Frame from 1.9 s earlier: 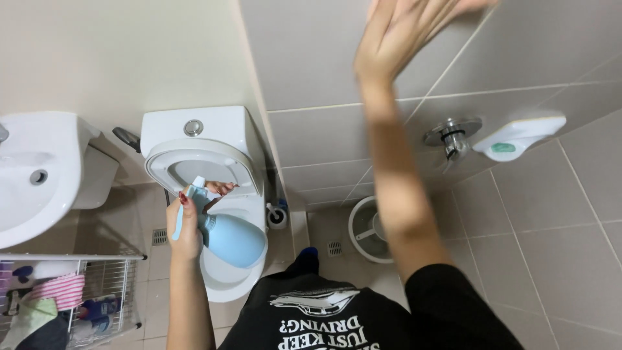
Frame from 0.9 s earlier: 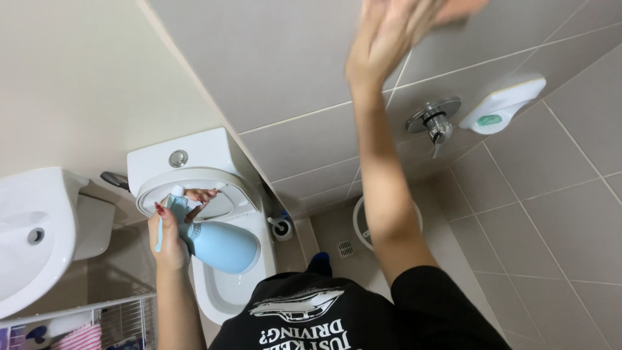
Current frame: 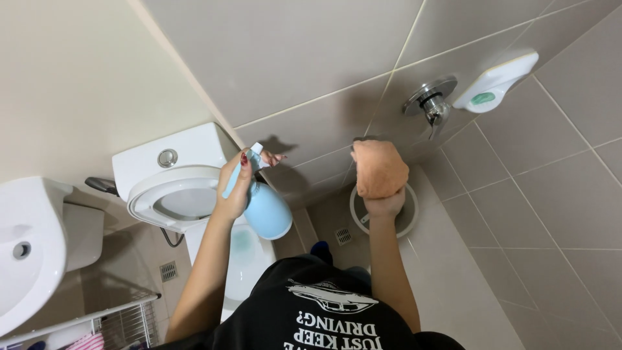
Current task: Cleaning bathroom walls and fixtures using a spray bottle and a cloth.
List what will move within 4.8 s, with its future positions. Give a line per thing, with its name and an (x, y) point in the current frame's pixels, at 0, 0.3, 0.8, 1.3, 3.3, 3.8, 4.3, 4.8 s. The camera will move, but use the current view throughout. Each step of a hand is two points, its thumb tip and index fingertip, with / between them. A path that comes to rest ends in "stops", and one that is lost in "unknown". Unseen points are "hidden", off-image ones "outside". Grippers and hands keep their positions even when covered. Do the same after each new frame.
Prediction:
light blue spray bottle: (264, 204) (267, 213) (299, 226) (359, 235) (369, 305) (368, 282) (380, 288) (385, 272)
orange cleaning cloth: (380, 168) (388, 151) (392, 133) (430, 175) (301, 167) (312, 168) (325, 169) (327, 154)
left hand: (244, 159)/(269, 164) (249, 171)/(268, 175) (279, 196)/(290, 191) (335, 212)/(335, 206) (338, 286)/(346, 283) (333, 270)/(343, 265) (343, 283)/(353, 275) (344, 266)/(354, 258)
right hand: (403, 173)/(386, 153) (417, 159)/(398, 135) (428, 134)/(393, 115) (461, 161)/(420, 157) (317, 173)/(304, 171) unknown

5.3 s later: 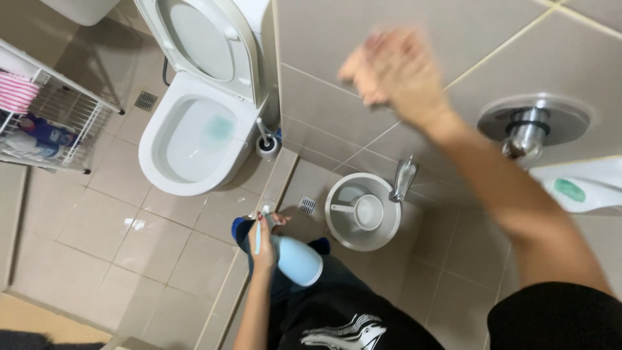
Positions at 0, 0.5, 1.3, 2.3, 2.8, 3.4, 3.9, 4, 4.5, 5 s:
light blue spray bottle: (294, 257) (276, 258) (264, 264) (284, 264) (280, 252) (282, 244) (289, 267) (285, 269) (273, 275) (272, 321)
orange cleaning cloth: (374, 66) (413, 59) (373, 98) hidden (345, 132) (351, 39) (353, 153) (357, 170) (364, 225) (436, 227)
left hand: (261, 217)/(280, 220) (233, 224)/(254, 224) (219, 221)/(246, 224) (245, 230)/(270, 233) (248, 225)/(270, 231) (240, 218)/(263, 219) (240, 243)/(264, 242) (235, 244)/(260, 244) (222, 243)/(248, 245) (226, 278)/(249, 281)
right hand: (390, 78)/(383, 49) (438, 57)/(443, 31) (382, 110)/(368, 81) unknown

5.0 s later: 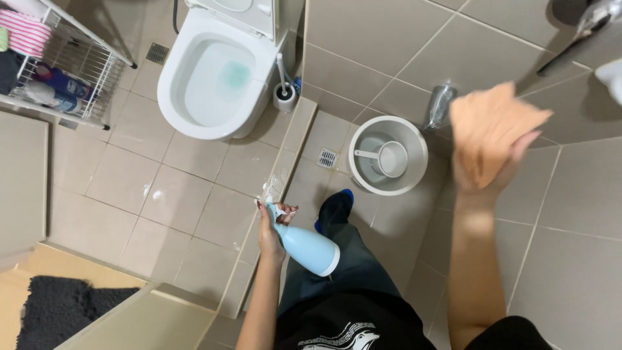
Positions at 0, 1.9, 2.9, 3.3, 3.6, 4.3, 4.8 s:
light blue spray bottle: (305, 247) (315, 198) (324, 208) (333, 201) (339, 203) (316, 194) (310, 183)
orange cleaning cloth: (493, 128) hidden (337, 76) (327, 83) (368, 107) (306, 116) (350, 120)
left hand: (257, 206)/(280, 209) (268, 192)/(283, 188) (278, 219)/(295, 208) (285, 211)/(301, 200) (294, 211)/(311, 202) (291, 203)/(305, 198) (288, 191)/(303, 187)
right hand: (542, 138)/(509, 120) outside (344, 82)/(331, 73) (340, 90)/(325, 80) (377, 115)/(366, 106) (315, 114)/(309, 109) (356, 131)/(348, 122)

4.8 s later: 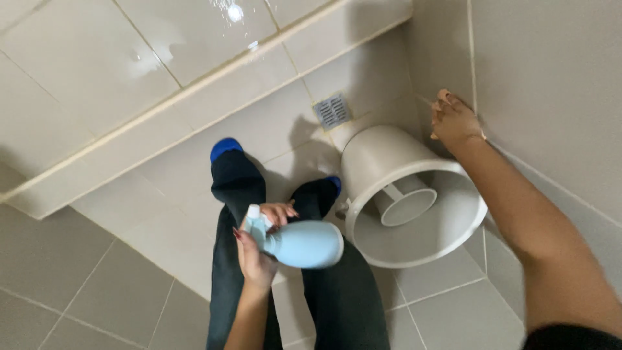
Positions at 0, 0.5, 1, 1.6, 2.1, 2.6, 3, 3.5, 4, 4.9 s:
light blue spray bottle: (298, 243) (290, 218) (357, 309) outside hidden hidden hidden outside outside outside
orange cleaning cloth: (441, 109) (416, 24) outside outside outside outside outside outside hidden hidden
left hand: (238, 235)/(276, 225) (257, 221)/(287, 211) (303, 224)/(352, 240) unknown
right hand: (431, 135)/(436, 107) (432, 58)/(416, 26) (620, 249)/outside outside outside outside outside outside unknown

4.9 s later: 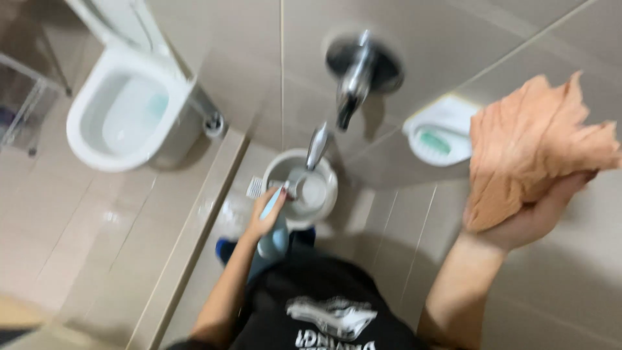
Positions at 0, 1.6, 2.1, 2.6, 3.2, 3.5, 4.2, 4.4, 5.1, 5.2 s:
light blue spray bottle: (273, 236) (242, 198) (261, 207) (234, 230) (222, 241) (217, 244) (248, 249) (254, 245) (256, 254) (261, 254)
orange cleaning cloth: (533, 146) hidden outside outside outside outside outside hidden hidden hidden
left hand: (284, 193)/(290, 195) (212, 175)/(225, 165) (236, 165)/(256, 159) (194, 193)/(233, 185) (195, 205)/(235, 198) (192, 213)/(232, 207) (226, 207)/(262, 212) (233, 204)/(268, 208) (227, 217)/(261, 218) (233, 216)/(266, 218)

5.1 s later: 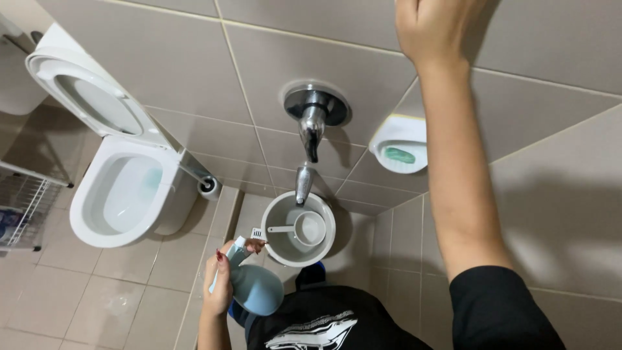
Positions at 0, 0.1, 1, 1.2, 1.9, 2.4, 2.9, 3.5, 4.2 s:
light blue spray bottle: (254, 285) (258, 284) (264, 277) (266, 276) (250, 289) (248, 292) (238, 299) (229, 294) (232, 303)
orange cleaning cloth: hidden hidden (364, 109) (396, 62) (336, 47) (314, 109) (316, 156) (303, 119) (319, 211)
left hand: (221, 254)/(254, 252) (226, 252)/(258, 251) (233, 244)/(263, 242) (235, 238)/(268, 240) (213, 260)/(246, 255) (205, 271)/(240, 259) (191, 279)/(226, 267) (184, 273)/(218, 261) (181, 283)/(215, 270)

